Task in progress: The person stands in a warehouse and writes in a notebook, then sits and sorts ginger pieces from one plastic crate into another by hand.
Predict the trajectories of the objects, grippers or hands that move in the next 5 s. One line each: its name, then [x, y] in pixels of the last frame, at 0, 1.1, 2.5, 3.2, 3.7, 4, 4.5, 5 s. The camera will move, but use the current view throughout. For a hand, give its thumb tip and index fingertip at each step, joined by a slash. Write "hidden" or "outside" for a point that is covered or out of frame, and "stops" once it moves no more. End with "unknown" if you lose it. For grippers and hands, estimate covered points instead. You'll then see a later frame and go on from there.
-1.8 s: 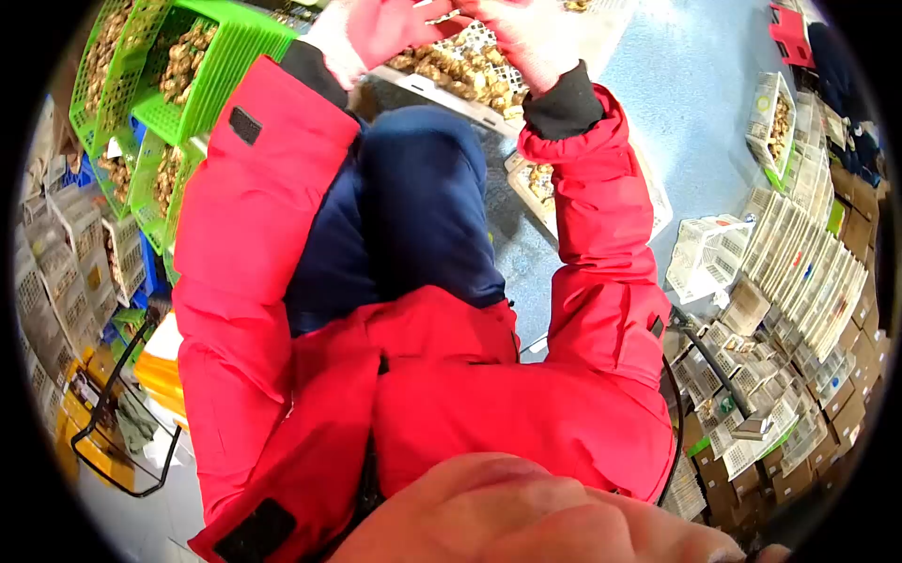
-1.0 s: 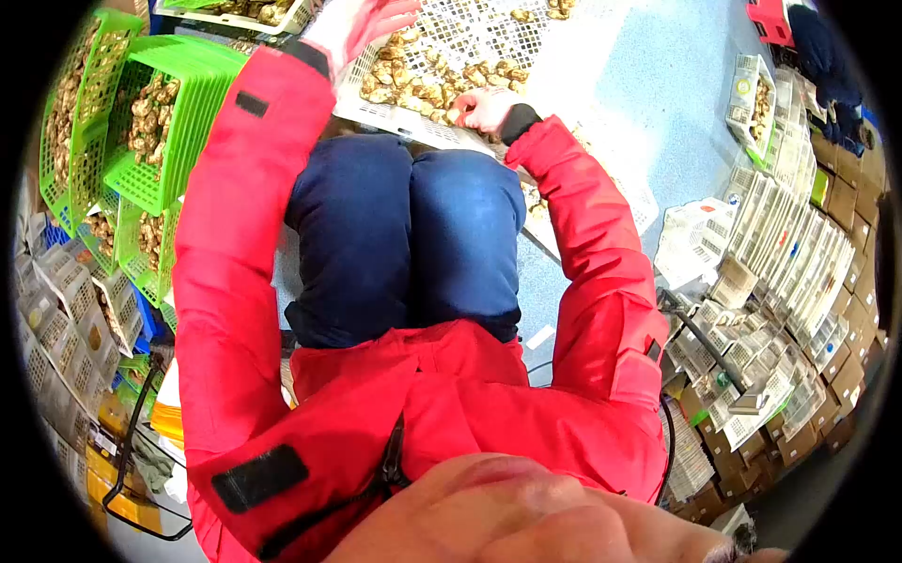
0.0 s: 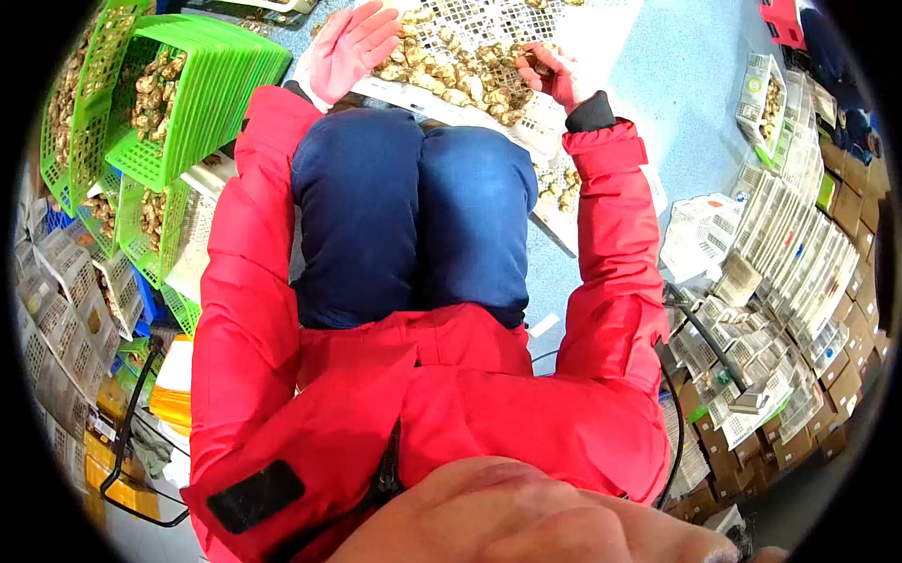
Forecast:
right hand: [547, 49]/[529, 45] [575, 15]/[579, 8] [516, 68]/[505, 35] [520, 49]/[522, 50] [574, 80]/[561, 77] [548, 67]/[561, 41] [580, 85]/[591, 70] [445, 46]/[446, 29]

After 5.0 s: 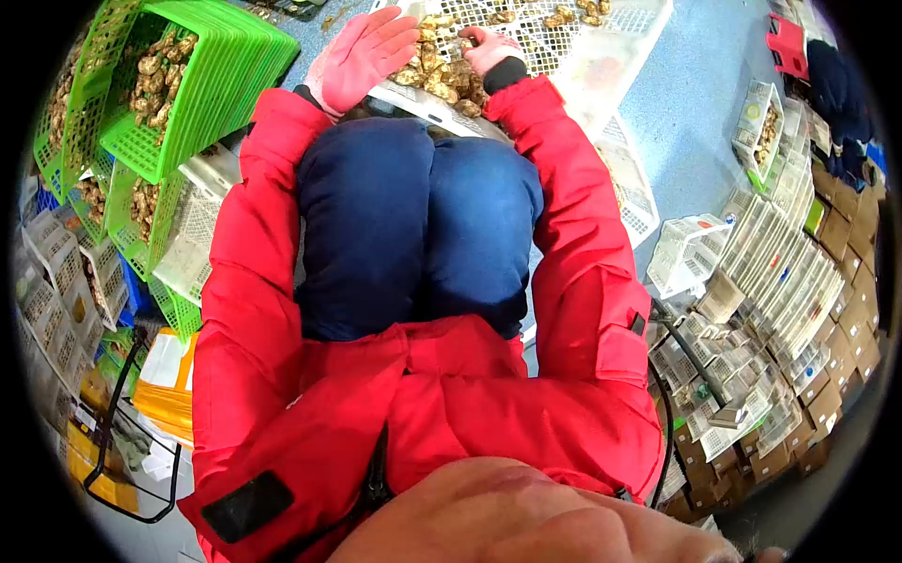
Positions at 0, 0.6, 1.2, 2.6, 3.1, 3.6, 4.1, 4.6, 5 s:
elongated ginger piece: hidden hidden hidden hidden [430, 31] [432, 29] [486, 7] outside [504, 5]
right hand: [462, 55]/[464, 38] [440, 25]/outside [482, 40]/[481, 26] [433, 25]/[441, 24] [435, 36]/[432, 24] [432, 32]/[435, 21] [495, 13]/[472, 1] [494, 4]/outside [514, 3]/[495, 1]

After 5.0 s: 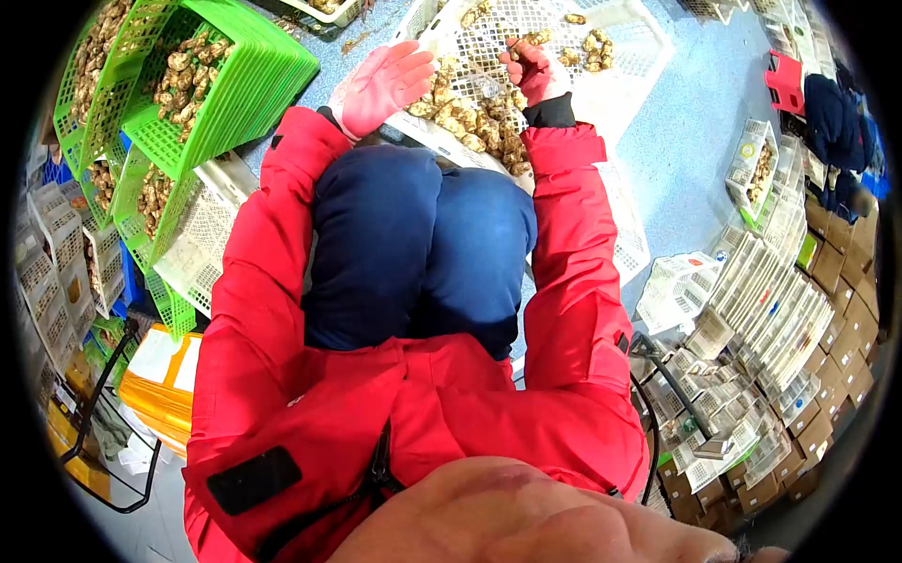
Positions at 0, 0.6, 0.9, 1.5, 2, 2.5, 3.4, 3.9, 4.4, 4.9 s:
elongated ginger piece: [516, 48] [507, 47] [501, 50] [333, 88] hidden hidden hidden hidden hidden hidden
elongated ginger piece: hidden hidden hidden hidden [453, 60] [508, 78] [510, 99] [559, 48] hidden hidden
left hand: [380, 50]/[417, 46] [382, 50]/[417, 46] [386, 48]/[423, 46] [322, 72]/[334, 48] [252, 39]/outside [353, 28]/[389, 6] [379, 14]/[413, 11] [376, 12]/[412, 7] [387, 8]/[420, 7] [388, 12]/[423, 11]
right hand: [525, 47]/[508, 43] [506, 54]/[494, 46] [499, 59]/[489, 48] [471, 25]/[462, 24] [452, 44]/[454, 41] [523, 86]/[507, 49] [518, 104]/[517, 62] [574, 48]/[568, 35] [512, 83]/[506, 68] [508, 114]/[505, 73]

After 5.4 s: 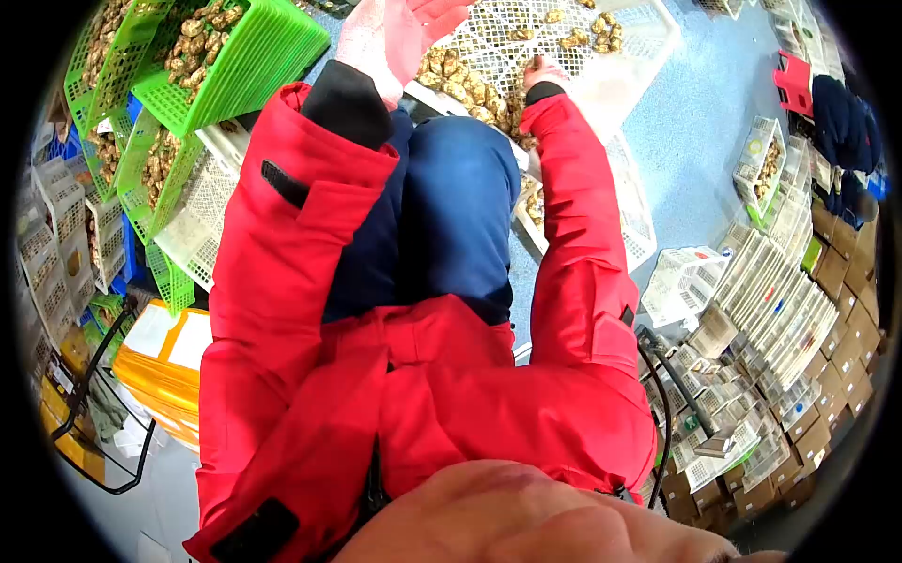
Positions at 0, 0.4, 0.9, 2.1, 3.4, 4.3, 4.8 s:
right hand: [524, 70]/[538, 58] [572, 73]/[556, 52] [544, 84]/[543, 55] [517, 105]/[535, 98] [575, 137]/[580, 125] [590, 141]/[584, 109] [489, 93]/[505, 80]

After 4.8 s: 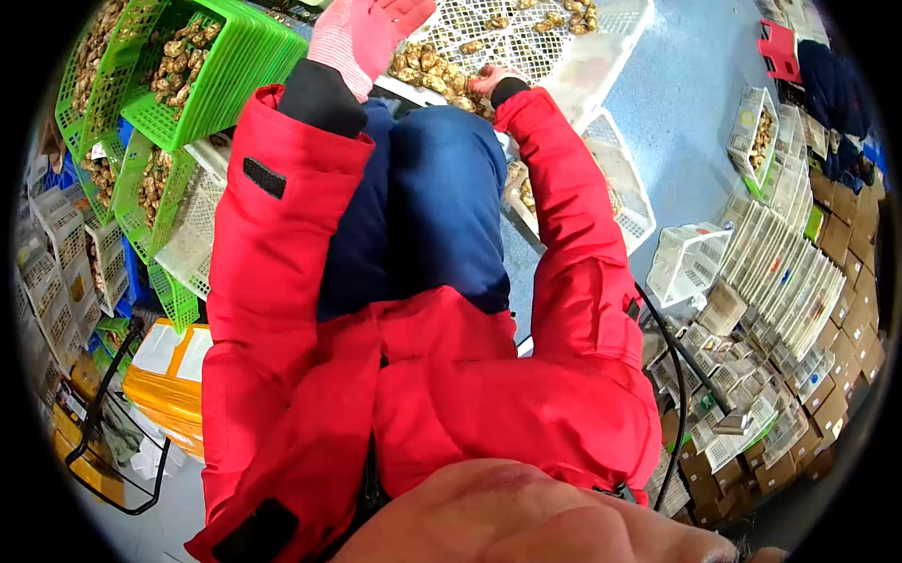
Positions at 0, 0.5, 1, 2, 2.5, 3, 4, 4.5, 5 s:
ginger piece: [474, 87] [484, 60] [583, 122] hidden hidden hidden hidden hidden hidden
knobbly ginger piece: hidden hidden hidden [525, 71] [594, 132] hidden hidden hidden hidden
rounded ginger piece: hidden hidden hidden hidden [527, 99] [517, 81] [537, 82] hidden hidden
ginger piece: hidden hidden hidden hidden hidden hidden [504, 116] [504, 116] [492, 95]
right hand: [470, 84]/[485, 69] [504, 55]/[491, 38] [590, 118]/[585, 93] [554, 78]/[535, 51] [590, 131]/[600, 108] [513, 90]/[526, 68] [532, 93]/[538, 59] [592, 151]/[609, 136] [489, 105]/[493, 92]

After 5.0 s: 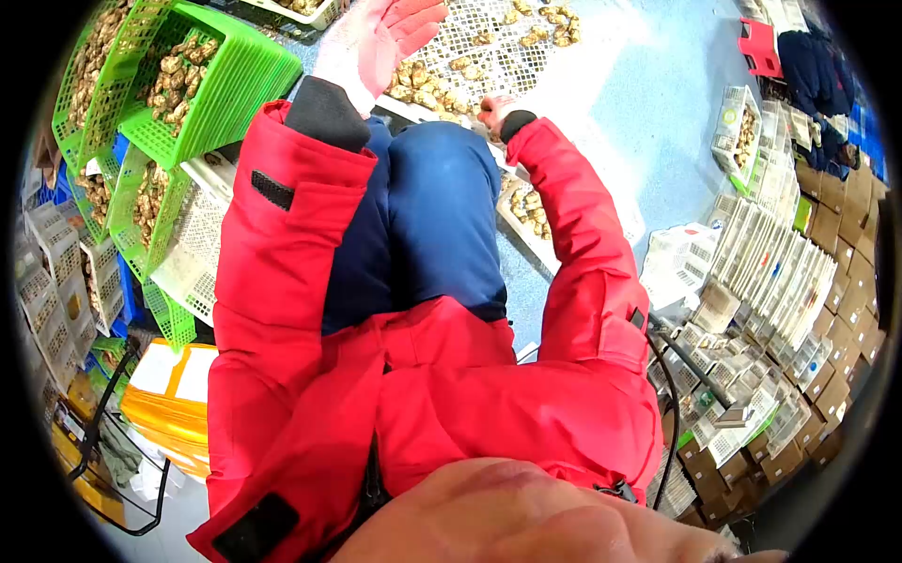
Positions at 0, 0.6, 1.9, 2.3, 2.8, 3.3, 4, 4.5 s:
ginger piece: [482, 110] [516, 99] hidden hidden hidden hidden hidden hidden
small ginger piece: hidden hidden [465, 65] [465, 65] [465, 65] [464, 62] [513, 93] hidden
right hand: [478, 119]/[482, 107] [515, 88]/[501, 76] [524, 83]/[511, 59] [525, 82]/[508, 55] [585, 168]/[601, 156] [471, 78]/[466, 56] [520, 74]/[501, 54] [486, 49]/[492, 42]

